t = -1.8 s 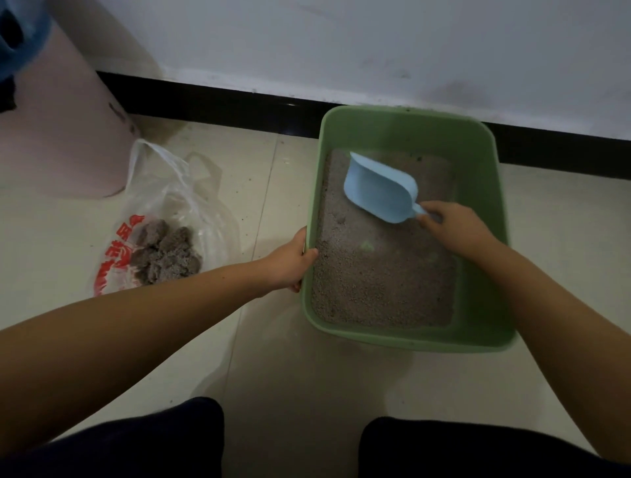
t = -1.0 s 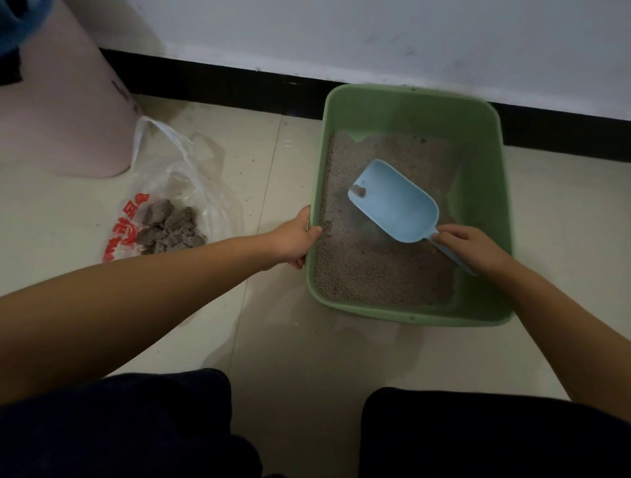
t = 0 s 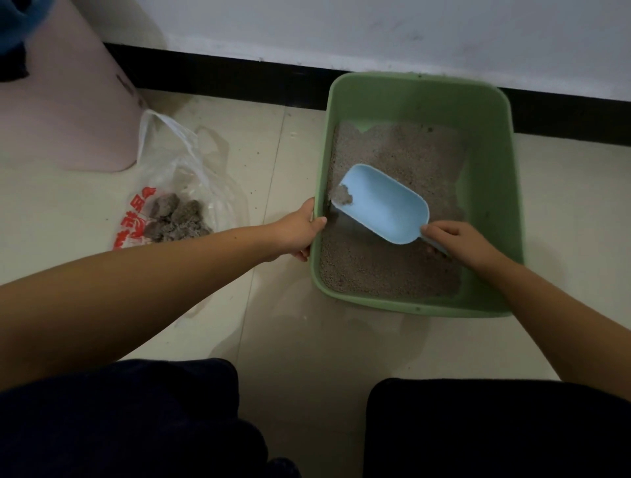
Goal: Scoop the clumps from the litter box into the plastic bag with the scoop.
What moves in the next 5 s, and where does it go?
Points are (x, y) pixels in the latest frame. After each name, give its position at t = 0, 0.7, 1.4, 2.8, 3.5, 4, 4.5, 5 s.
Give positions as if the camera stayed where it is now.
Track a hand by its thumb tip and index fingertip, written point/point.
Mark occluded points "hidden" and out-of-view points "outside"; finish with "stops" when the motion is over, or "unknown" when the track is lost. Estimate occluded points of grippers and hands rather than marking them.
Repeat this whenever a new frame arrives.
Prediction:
light blue plastic scoop: (385, 205) (283, 163) (159, 208) (443, 154) (428, 155) (245, 182) (161, 217) (438, 59)
clear plastic bag with red print: (178, 205) (178, 205) (173, 226) (176, 208) (176, 208) (176, 208) (168, 224) (160, 212)
left hand: (324, 217)/(318, 202) (157, 192)/(136, 169) (122, 230)/(126, 240) (326, 211)/(319, 212) (323, 209)/(315, 206) (138, 203)/(126, 185) (122, 237)/(129, 246) (278, 200)/(276, 200)
right hand: (419, 227)/(417, 245) (328, 178)/(340, 201) (181, 181)/(208, 182) (443, 176)/(434, 188) (432, 189)/(423, 196) (287, 193)/(299, 206) (179, 204)/(200, 190) (463, 88)/(481, 118)

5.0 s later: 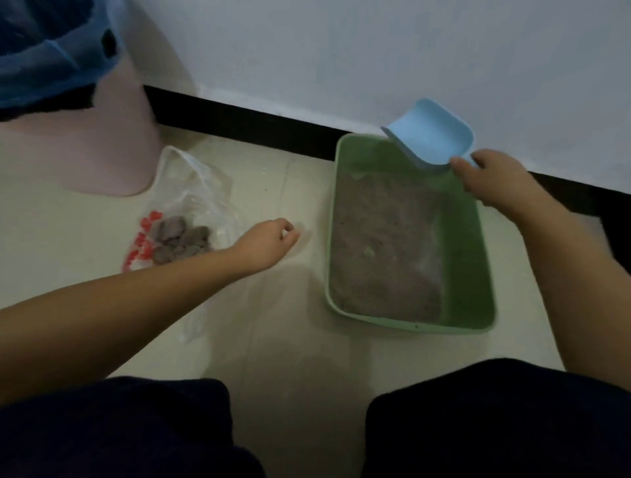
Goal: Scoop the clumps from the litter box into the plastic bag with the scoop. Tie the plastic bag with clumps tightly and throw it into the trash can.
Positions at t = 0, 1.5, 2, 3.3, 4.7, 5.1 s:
light blue plastic scoop: (433, 136) (300, 202) (298, 231) (232, 209) stops
clear plastic bag with red print: (182, 229) (182, 229) (182, 229) (113, 198) (193, 203) (190, 200)
left hand: (298, 230)/(291, 230) (201, 287)/(209, 302) (187, 277)/(172, 292) (155, 146)/(142, 157) (220, 159)/(234, 159) (228, 151)/(235, 149)
right hand: (450, 157)/(459, 178) (287, 219)/(280, 222) (291, 266)/(286, 264) (240, 124)/(222, 127) (228, 146)/(215, 176) (233, 150)/(211, 165)

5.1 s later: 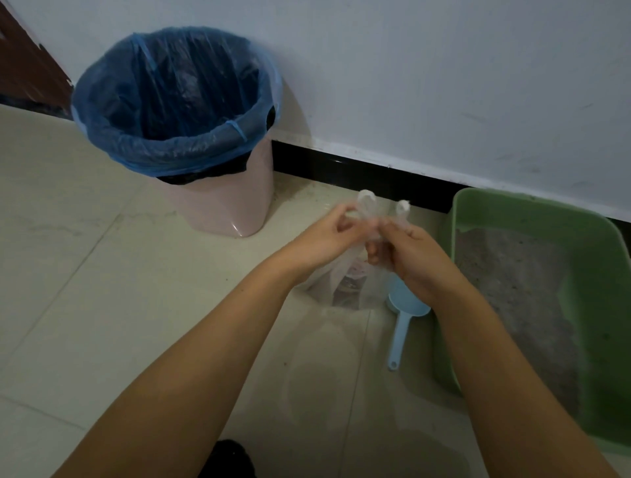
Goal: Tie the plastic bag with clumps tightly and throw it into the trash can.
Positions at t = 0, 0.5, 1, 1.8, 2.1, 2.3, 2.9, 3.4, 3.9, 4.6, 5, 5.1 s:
clear plastic bag with red print: (349, 276) (352, 280) (348, 279) (357, 288) (349, 279) (342, 278) (332, 282) (338, 283) outside (215, 152) hidden hidden
left hand: (378, 221)/(378, 216) (355, 249)/(355, 267) (332, 227)/(337, 230) (358, 238)/(362, 279) (348, 235)/(360, 246) (313, 235)/(322, 233) (276, 254)/(285, 259) (320, 273)/(320, 261) outside (203, 159)/(201, 160) (260, 60)/(249, 81) (324, 99)/(323, 115)
right hand: (378, 218)/(355, 232) (370, 251)/(361, 251) (384, 235)/(374, 220) (370, 250)/(358, 252) (367, 236)/(356, 238) (407, 249)/(403, 261) (412, 266)/(409, 262) (350, 262)/(350, 257) outside (230, 140)/(239, 137) (323, 64)/(314, 76) (374, 134)/(367, 148)

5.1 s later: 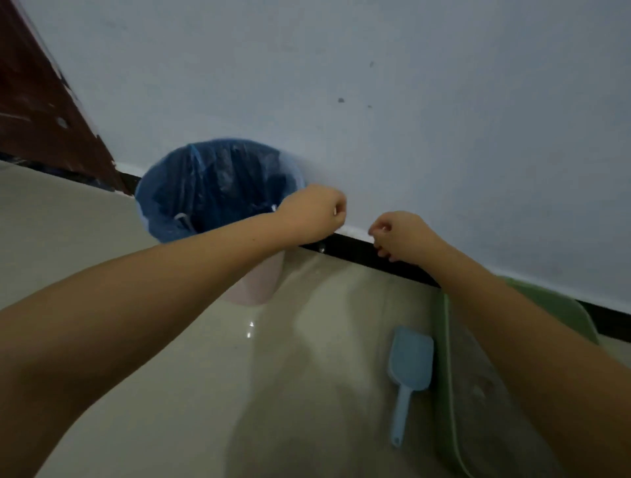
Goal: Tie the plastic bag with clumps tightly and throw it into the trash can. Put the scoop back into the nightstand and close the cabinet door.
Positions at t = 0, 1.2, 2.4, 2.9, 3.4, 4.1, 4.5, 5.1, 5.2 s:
light blue plastic scoop: (410, 364) (408, 429) hidden hidden hidden hidden hidden hidden hidden
left hand: (341, 209)/(340, 219) (446, 360)/(437, 360) unknown
right hand: (378, 232)/(372, 241) outside/(423, 467) unknown

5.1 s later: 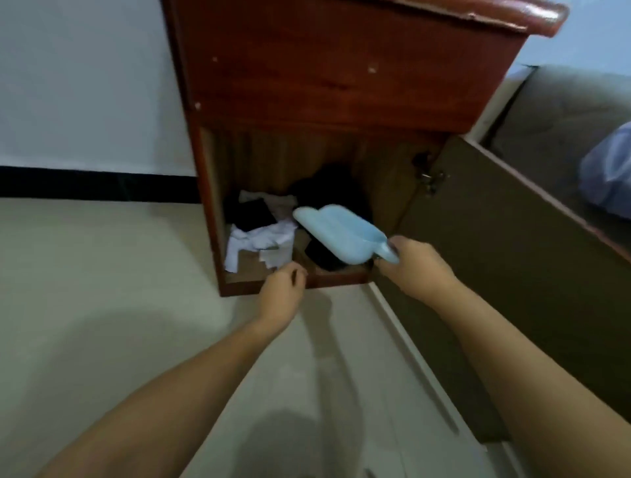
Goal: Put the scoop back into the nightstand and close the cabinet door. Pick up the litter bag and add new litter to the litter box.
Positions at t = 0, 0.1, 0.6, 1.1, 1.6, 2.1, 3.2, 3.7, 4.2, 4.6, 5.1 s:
light blue plastic scoop: (345, 235) (314, 245) (269, 214) (271, 215) (271, 215) (271, 215) hidden hidden hidden hidden hidden
red-brown wooden nightstand door: (523, 281) (523, 281) (523, 281) (523, 281) (560, 317) (420, 322) (322, 211) (301, 208) stops
left hand: (299, 273)/(303, 279) (267, 266)/(271, 275) (194, 268)/(209, 248) (247, 252)/(250, 243) (626, 234)/outside (489, 263)/(491, 236) (256, 182)/(289, 151) (161, 290)/(164, 293) (105, 403)/(113, 397) unknown
right hand: (378, 257)/(382, 252) (335, 263)/(343, 263) (273, 233)/(270, 242) (322, 215)/(316, 214) outside (526, 235)/(510, 207) (350, 196)/(351, 146) (206, 301)/(209, 279) (146, 406)/(163, 378) unknown

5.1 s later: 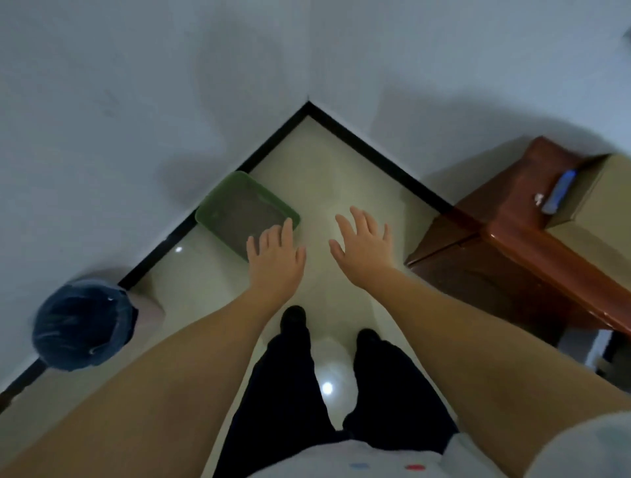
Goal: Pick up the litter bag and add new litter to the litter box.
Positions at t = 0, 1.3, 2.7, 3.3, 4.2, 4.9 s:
left hand: (299, 244)/(284, 219) outside unknown
right hand: (334, 238)/(340, 212) outside outside outside outside outside

